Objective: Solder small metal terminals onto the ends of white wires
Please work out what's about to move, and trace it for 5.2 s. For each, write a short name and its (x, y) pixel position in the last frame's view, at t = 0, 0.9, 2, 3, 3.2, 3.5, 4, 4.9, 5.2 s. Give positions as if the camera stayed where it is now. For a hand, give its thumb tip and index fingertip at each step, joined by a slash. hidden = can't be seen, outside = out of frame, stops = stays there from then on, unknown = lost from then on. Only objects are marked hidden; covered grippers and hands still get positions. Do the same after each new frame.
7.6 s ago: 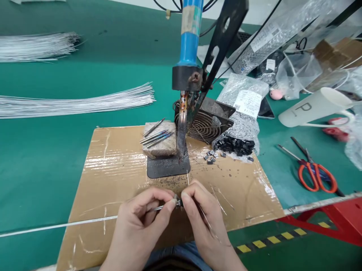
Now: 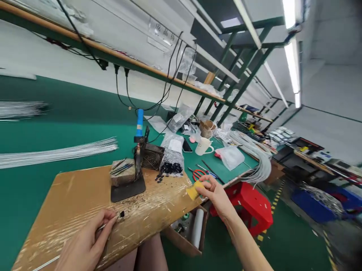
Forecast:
white wire pair with black connector: hidden (49, 259) (54, 252) (54, 251) (55, 250) (51, 256) (70, 232) (81, 215) (87, 211)
yellow sponge: (194, 190) (142, 191) (141, 201) (143, 196) (141, 198) (142, 202) (140, 197) stops
thin silver solder wire: hidden hidden hidden hidden hidden hidden (132, 217) (161, 196) (159, 192)
right hand: (194, 187)/(197, 183) (141, 181)/(144, 179) (141, 187)/(142, 186) (141, 183)/(145, 183) (141, 185)/(143, 183) (143, 187)/(144, 183) (152, 207)/(129, 226) (140, 187)/(141, 201) (139, 182)/(140, 198)

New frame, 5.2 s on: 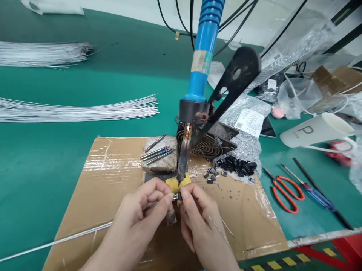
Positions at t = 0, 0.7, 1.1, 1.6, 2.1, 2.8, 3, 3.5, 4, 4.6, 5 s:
white wire pair with black connector: (96, 229) (97, 223) (94, 224) stops
thin silver solder wire: (216, 226) (219, 214) (219, 215) (219, 216) (218, 217) (217, 221) (216, 221) (216, 220) (214, 218) (215, 220) (215, 220)
left hand: (172, 191)/(170, 207) (180, 180)/(173, 191) (178, 178)/(172, 191) (178, 181)/(172, 193) stops
right hand: (180, 188)/(179, 210) (184, 176)/(179, 198) (183, 175)/(180, 197) (183, 177)/(180, 198) (183, 177)/(180, 199) (184, 179)/(181, 200) stops

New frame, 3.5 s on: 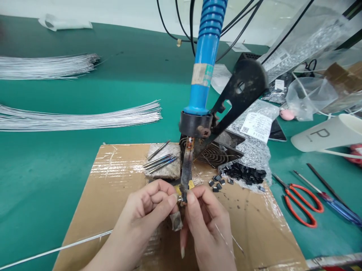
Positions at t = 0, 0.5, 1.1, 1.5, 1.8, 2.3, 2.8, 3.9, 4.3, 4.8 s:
white wire pair with black connector: (97, 236) (98, 236) (97, 236) (97, 236) (97, 236) (99, 236) (100, 236) (99, 243) stops
thin silver solder wire: (223, 237) (220, 234) (223, 237) (222, 237) (224, 235) (225, 234) (228, 232) (216, 234) (216, 235) (227, 243)
left hand: (183, 192)/(176, 204) (182, 192)/(175, 205) (181, 192)/(176, 206) (181, 192)/(175, 205) (181, 192)/(175, 205) (186, 198)/(180, 208) (187, 201)/(181, 210) (185, 199)/(179, 207) (183, 198)/(178, 205) (182, 196)/(177, 206)
right hand: (189, 190)/(185, 212) (189, 189)/(185, 212) (189, 190)/(186, 213) (189, 190)/(184, 211) (187, 190)/(185, 212) (186, 196)/(187, 217) (188, 192)/(187, 217) (189, 195)/(184, 219) (190, 196)/(184, 219) (206, 193)/(190, 200)

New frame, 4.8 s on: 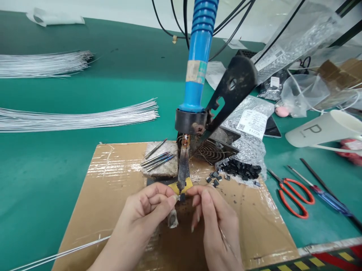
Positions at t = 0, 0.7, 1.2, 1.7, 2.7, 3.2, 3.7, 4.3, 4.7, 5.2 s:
white wire pair with black connector: (96, 242) (76, 252) (54, 264) (53, 265) (87, 247) (90, 249) (87, 259) (86, 261) stops
yellow sponge: (181, 186) (182, 192) (176, 205) (174, 204) (181, 185) stops
thin silver solder wire: (223, 236) (233, 227) (221, 222) (221, 236) (213, 239) (209, 233) (209, 230) stops
left hand: (179, 193)/(175, 202) (163, 198)/(157, 205) (152, 205)/(146, 207) (150, 201)/(145, 206) (178, 194)/(172, 207) (180, 189)/(173, 198) (182, 189)/(173, 196) (181, 188)/(174, 197) stops
right hand: (203, 189)/(188, 196) (190, 192)/(198, 195) (188, 202)/(196, 206) (187, 205)/(193, 212) (202, 210)/(203, 229) (198, 210)/(202, 227) (197, 210)/(201, 226) (203, 211)/(205, 233) stops

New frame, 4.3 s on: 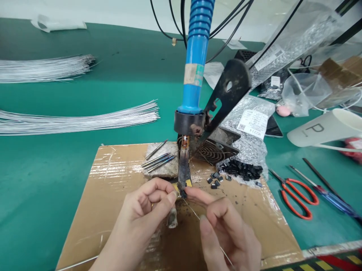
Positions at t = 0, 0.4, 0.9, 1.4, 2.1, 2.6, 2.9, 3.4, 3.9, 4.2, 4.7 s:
white wire pair with black connector: (88, 260) (87, 260) (87, 261) (88, 262) (89, 259) (88, 259) (89, 258) (95, 254) stops

